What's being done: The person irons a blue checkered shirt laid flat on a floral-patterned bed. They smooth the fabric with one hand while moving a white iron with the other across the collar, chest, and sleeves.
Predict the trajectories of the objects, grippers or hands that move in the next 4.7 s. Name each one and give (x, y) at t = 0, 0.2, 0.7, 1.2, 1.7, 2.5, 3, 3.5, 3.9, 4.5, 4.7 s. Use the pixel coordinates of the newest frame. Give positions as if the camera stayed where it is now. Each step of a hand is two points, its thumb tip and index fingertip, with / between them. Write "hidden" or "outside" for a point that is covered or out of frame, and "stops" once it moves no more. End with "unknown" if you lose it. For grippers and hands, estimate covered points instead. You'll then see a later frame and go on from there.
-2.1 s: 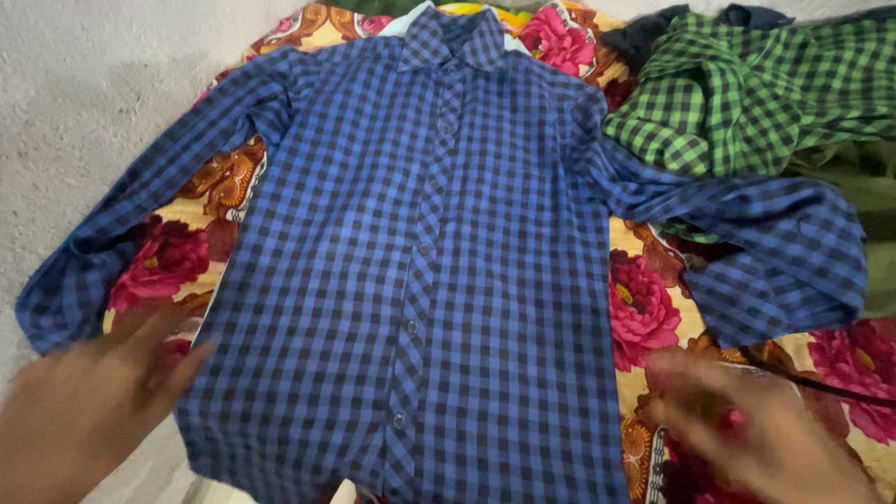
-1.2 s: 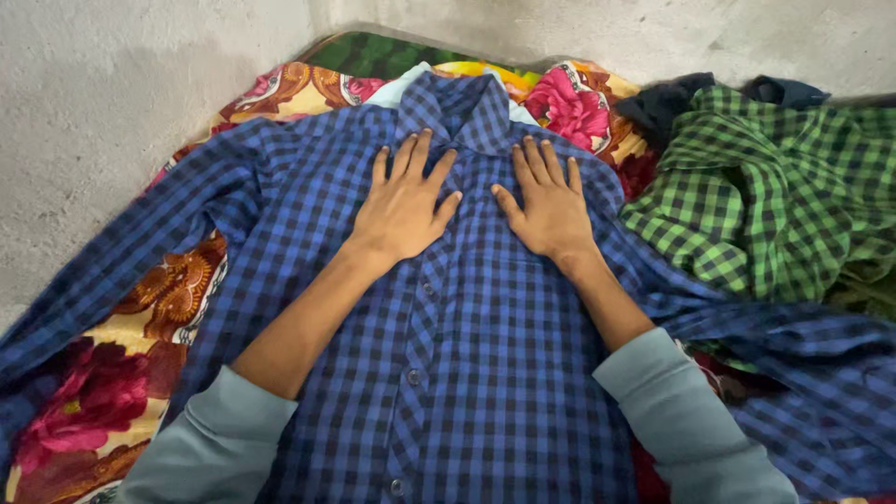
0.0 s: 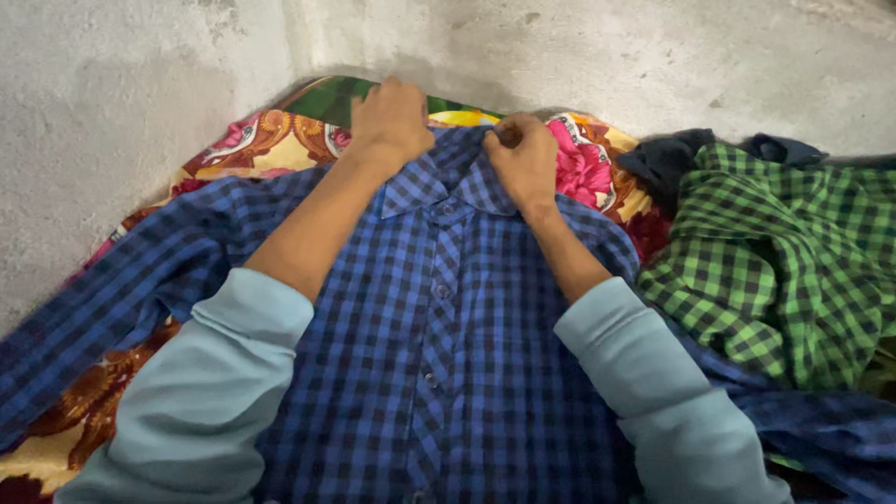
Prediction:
blue checkered shirt: (434, 357) (434, 353) (428, 341) (424, 353) (426, 353) (423, 351) (415, 358) (408, 440) stops
left hand: (425, 131)/(422, 114) (424, 108)/(424, 97) (414, 91)/(403, 88) (305, 180)/(298, 171) (314, 152)/(303, 146) (316, 152)/(314, 150) (322, 165)/(315, 143) (289, 423)/(271, 331) (303, 396)/(283, 308) (309, 301)/(286, 229) (308, 314)/(283, 242)
right hand: (491, 131)/(501, 127) (500, 121)/(509, 119) (500, 116)/(502, 117) (581, 220)/(589, 211) (584, 204)/(588, 200) (578, 204)/(584, 201) (582, 217)/(590, 203) (596, 431)/(631, 356) (592, 389)/(611, 320) (588, 253)/(608, 217) (580, 271)/(607, 223)

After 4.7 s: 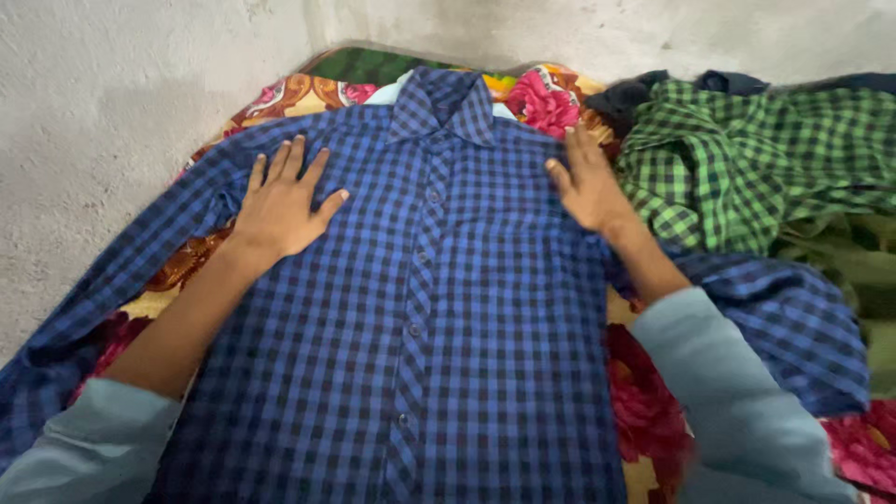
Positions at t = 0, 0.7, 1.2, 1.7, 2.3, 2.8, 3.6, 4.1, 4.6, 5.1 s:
white and black iron: hidden hidden hidden outside outside outside (547, 213) (590, 259) (570, 188) (595, 254)
left hand: (345, 196)/(324, 147) outside/(346, 459) outside outside outside (758, 450)/(817, 349) outside/(624, 438) outside/(627, 444) outside/(626, 435) outside/(623, 441)
right hand: (550, 165)/(571, 129) outside/(521, 485) outside outside outside outside (552, 187)/(554, 120) (594, 235)/(595, 165) (584, 154)/(590, 105) (604, 232)/(606, 167)

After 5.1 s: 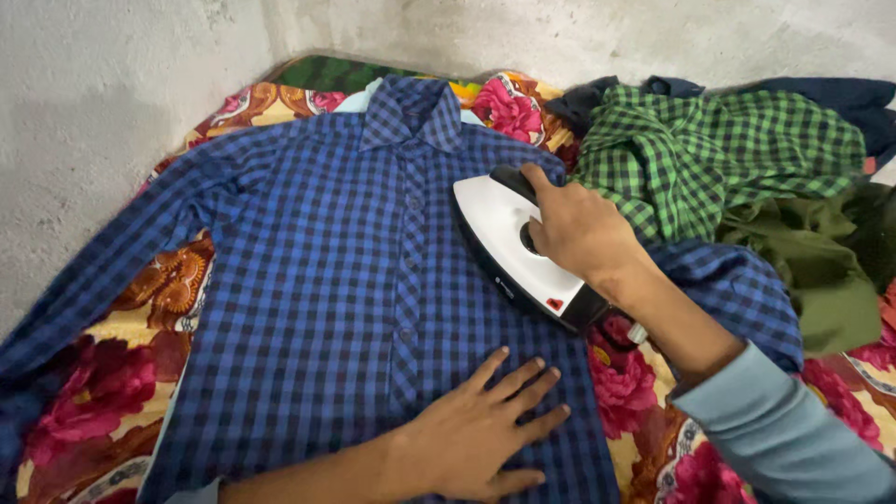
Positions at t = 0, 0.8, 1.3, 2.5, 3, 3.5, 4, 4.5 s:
white and black iron: (529, 245) (505, 230) (530, 278) (523, 284) (524, 289) (526, 357) (536, 411) (545, 456)
left hand: (535, 482)/(562, 409) (531, 491)/(557, 425) outside outside outside outside outside outside
right hand: (534, 224)/(532, 167) (520, 210)/(506, 161) (553, 262)/(543, 219) (544, 268)/(528, 229) (533, 274)/(514, 249) (548, 335)/(520, 295) (558, 388)/(528, 350) (568, 432)/(536, 396)

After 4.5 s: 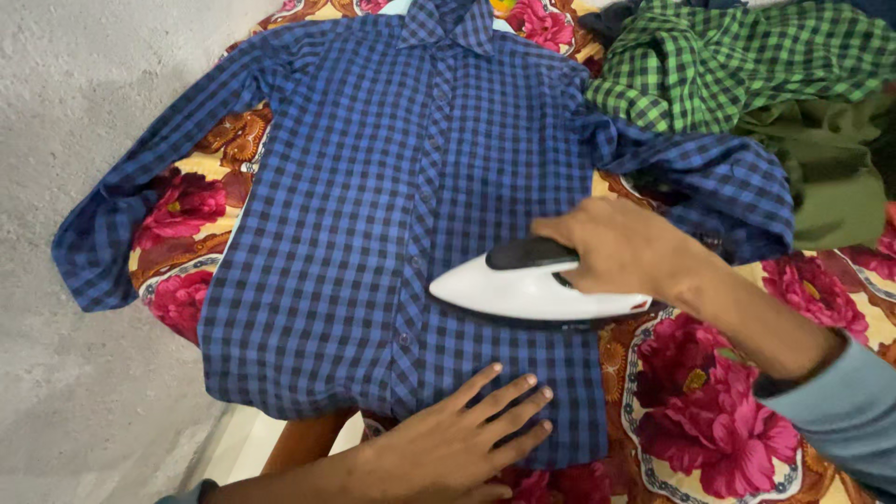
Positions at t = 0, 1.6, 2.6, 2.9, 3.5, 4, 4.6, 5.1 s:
white and black iron: (540, 286) (530, 121) (558, 125) (567, 107) (564, 101) (551, 109) (535, 110) (517, 85)
right hand: (564, 270)/(540, 240) (550, 93)/(563, 75) (538, 71)/(580, 77) (549, 48)/(576, 18) (545, 50)/(547, 8) (528, 58)/(529, 24) (512, 60)/(511, 21) (494, 32)/outside

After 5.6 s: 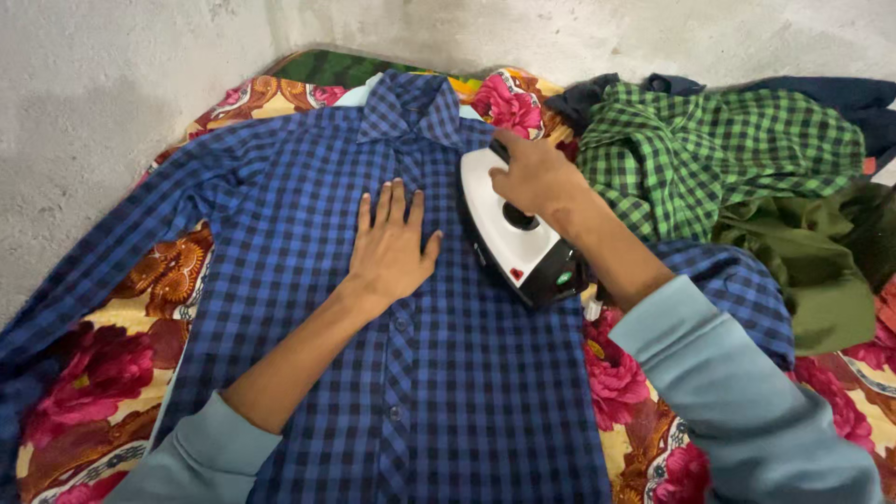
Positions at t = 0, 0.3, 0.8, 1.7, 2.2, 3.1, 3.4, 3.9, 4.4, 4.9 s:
white and black iron: (518, 224) (517, 194) (536, 237) (541, 238) (538, 213) (566, 307) (517, 241) (527, 278) (491, 214) (513, 265)
left hand: (438, 234)/(415, 190) (437, 233)/(415, 188) (436, 236)/(414, 192) (433, 234)/(411, 192) (435, 233)/(414, 190) (435, 233)/(415, 190) (436, 233)/(416, 189) (429, 236)/(414, 193) (430, 234)/(413, 191) (418, 234)/(408, 191)
right hand: (494, 171)/(498, 132) (499, 146)/(503, 112) (516, 187)/(525, 147) (526, 187)/(528, 149) (523, 160)/(524, 126) (534, 266)/(527, 221) (489, 199)/(484, 159) (497, 236)/(488, 193) (463, 171)/(465, 132) (483, 226)/(472, 181)

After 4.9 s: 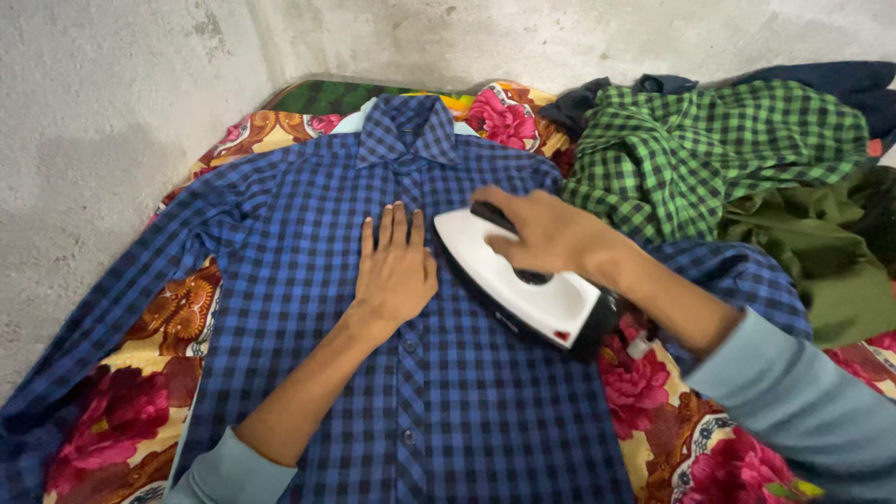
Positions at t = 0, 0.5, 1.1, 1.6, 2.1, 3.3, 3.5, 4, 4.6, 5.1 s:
white and black iron: (524, 277) (511, 252) (500, 230) (505, 244) (501, 229) (517, 229) (517, 234) (512, 235) (548, 298) (549, 317)
right hand: (490, 241)/(475, 197) (477, 216)/(467, 176) (469, 192)/(463, 152) (472, 207)/(464, 165) (469, 185)/(468, 146) (492, 203)/(462, 156) (494, 206)/(467, 166) (488, 204)/(464, 159) (522, 275)/(486, 224) (520, 291)/(492, 240)

